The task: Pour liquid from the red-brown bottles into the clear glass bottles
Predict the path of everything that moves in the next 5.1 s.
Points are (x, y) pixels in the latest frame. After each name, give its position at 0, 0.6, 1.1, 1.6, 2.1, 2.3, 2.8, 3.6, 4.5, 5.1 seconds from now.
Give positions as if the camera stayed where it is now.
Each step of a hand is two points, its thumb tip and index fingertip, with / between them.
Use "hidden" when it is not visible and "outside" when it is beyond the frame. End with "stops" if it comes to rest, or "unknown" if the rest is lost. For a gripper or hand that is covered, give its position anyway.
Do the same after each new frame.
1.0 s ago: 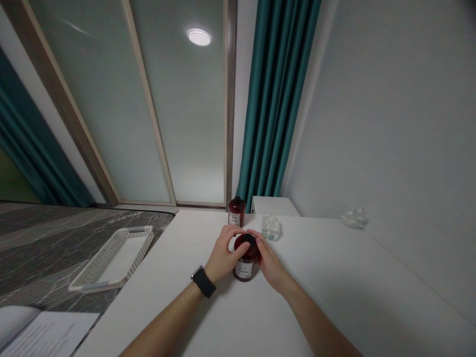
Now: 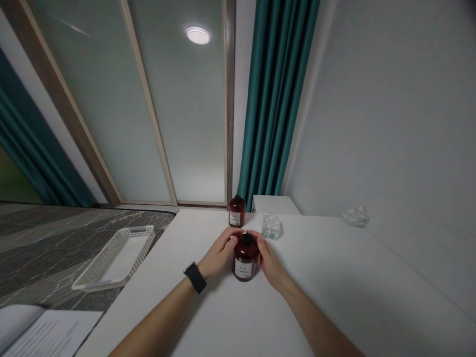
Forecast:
red-brown bottle with white label: (245, 258) (246, 261) (231, 252) (195, 222) (188, 213) (189, 213) (180, 212) (178, 209) stops
red-brown bottle with white label: (237, 212) (237, 212) (237, 212) (235, 212) (223, 213) (209, 211) (199, 211) (196, 206) stops
small black bottle cap: (238, 197) (238, 197) (238, 197) (237, 199) (224, 200) (209, 198) (197, 198) (195, 193) stops
left hand: (238, 237)/(246, 234) (238, 256)/(245, 238) (233, 249)/(234, 233) (194, 219)/(193, 208) (189, 218)/(184, 200) (188, 234)/(181, 207) (179, 229)/(179, 213) (182, 224)/(177, 209) (177, 227)/(166, 210) (184, 218)/(188, 220)
right hand: (259, 237)/(247, 233) (258, 248)/(250, 237) (243, 244)/(239, 236) (235, 216)/(247, 203) (218, 221)/(227, 206) (205, 221)/(213, 205) (201, 227)/(201, 209) (198, 221)/(200, 204) (203, 221)/(208, 200) (216, 221)/(218, 200)

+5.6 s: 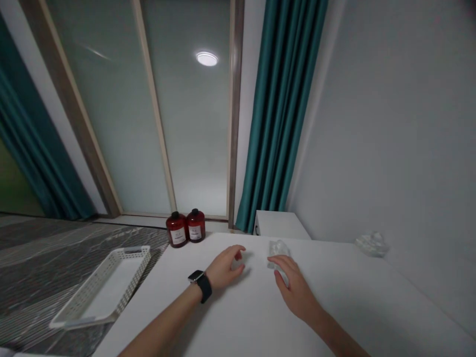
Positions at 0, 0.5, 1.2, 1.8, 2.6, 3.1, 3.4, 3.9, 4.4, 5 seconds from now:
clear square glass bottle: (279, 253) (276, 255) (279, 255) (309, 246) (347, 240) (351, 239) (352, 239) (351, 240) (349, 239) (356, 243)
left hand: (241, 267)/(247, 252) (277, 268)/(268, 237) (274, 267)/(272, 243) (307, 258)/(302, 242) (347, 249)/(339, 235) (354, 250)/(344, 235) (356, 253)/(343, 231) (348, 251)/(339, 229) (348, 248)/(340, 227) (338, 250)/(341, 245)
right hand: (277, 271)/(267, 261) (295, 279)/(288, 260) (294, 278)/(287, 258) (353, 266)/(356, 257) (391, 266)/(393, 259) (391, 265)/(394, 257) (390, 265)/(395, 257) (390, 266)/(394, 258) (390, 266)/(393, 258) (390, 265)/(383, 260)

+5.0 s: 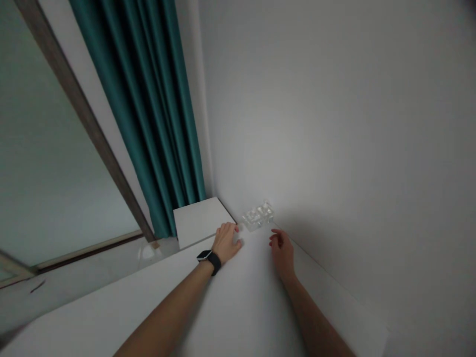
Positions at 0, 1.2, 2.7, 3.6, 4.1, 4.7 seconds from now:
left hand: (238, 241)/(239, 234) outside outside outside outside outside
right hand: (275, 237)/(271, 231) (189, 290)/(181, 280) outside/(107, 345) outside outside outside

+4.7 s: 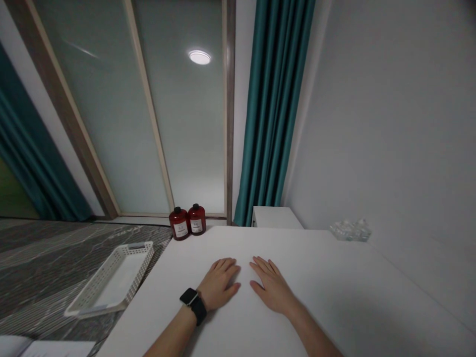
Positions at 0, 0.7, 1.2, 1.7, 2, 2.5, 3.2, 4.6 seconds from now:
clear square glass bottle: (342, 230) (342, 230) (342, 230) (344, 225) (342, 227) (340, 227) (294, 250) (270, 241)
clear square glass bottle: (360, 231) (360, 231) (360, 231) (364, 224) (361, 226) (360, 226) (305, 242) (289, 242)
left hand: (236, 284)/(242, 270) (236, 284)/(242, 270) (242, 281)/(249, 269) (242, 278)/(246, 268) (240, 278)/(245, 268) (239, 276)/(245, 264) (245, 282)/(253, 271) (218, 236)/(220, 229)
right hand: (253, 282)/(249, 264) (253, 282)/(249, 265) (277, 262)/(274, 242) (341, 223)/(355, 219) (339, 221)/(351, 222) (342, 221)/(350, 220) (291, 243)/(293, 239) (258, 287)/(247, 280)

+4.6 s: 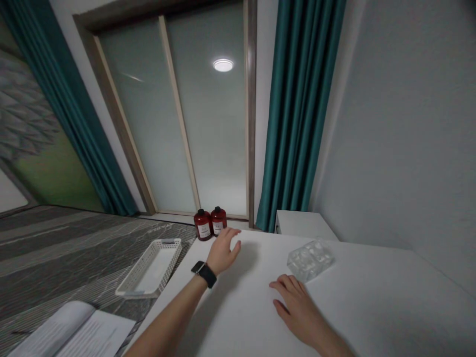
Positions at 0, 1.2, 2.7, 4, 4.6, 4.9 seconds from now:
red-brown bottle with white label: (219, 221) (254, 262) (257, 265) (270, 278) (269, 281) (267, 278)
small black bottle cap: (217, 209) (255, 246) (257, 246) (288, 277) (286, 283) (284, 277)
left hand: (238, 240)/(240, 233) (255, 250)/(256, 244) (249, 260)/(248, 243) (265, 290)/(273, 263) (262, 294)/(274, 265) (262, 291)/(272, 262)
right hand: (280, 302)/(269, 291) (322, 268)/(316, 263) (295, 273)/(285, 270) (289, 281)/(286, 273) (287, 286)/(281, 279) (287, 285)/(285, 272)

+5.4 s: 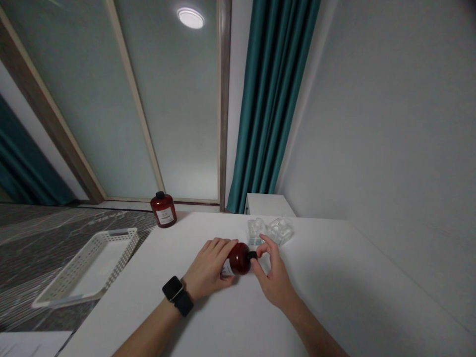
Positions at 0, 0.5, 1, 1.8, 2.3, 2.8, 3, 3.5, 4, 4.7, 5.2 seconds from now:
red-brown bottle with white label: (236, 260) (235, 260) (235, 259) (236, 261) (232, 255) (217, 243) (217, 241) (217, 243) (217, 243) (216, 242) (218, 234)
clear square glass bottle: (258, 232) (258, 232) (258, 232) (258, 232) (258, 232) (258, 232) (258, 232) (258, 232) (258, 232) (254, 234) (236, 265)
left hand: (229, 274)/(241, 244) (229, 273)/(240, 242) (229, 274)/(239, 243) (229, 275)/(240, 244) (228, 272)/(234, 239) (223, 250)/(215, 226) (222, 250)/(213, 225) (206, 255)/(215, 251) (197, 247)/(202, 245) (213, 254)/(204, 231) (214, 246)/(198, 224)
right hand: (256, 259)/(260, 238) (256, 266)/(250, 248) (256, 261)/(254, 247) (256, 263)/(248, 254) (260, 257)/(257, 250) (257, 260)/(257, 263) (256, 260)/(257, 264) (267, 248)/(262, 241) (268, 241)/(268, 227) (256, 227)/(249, 219) (241, 252)/(237, 236)

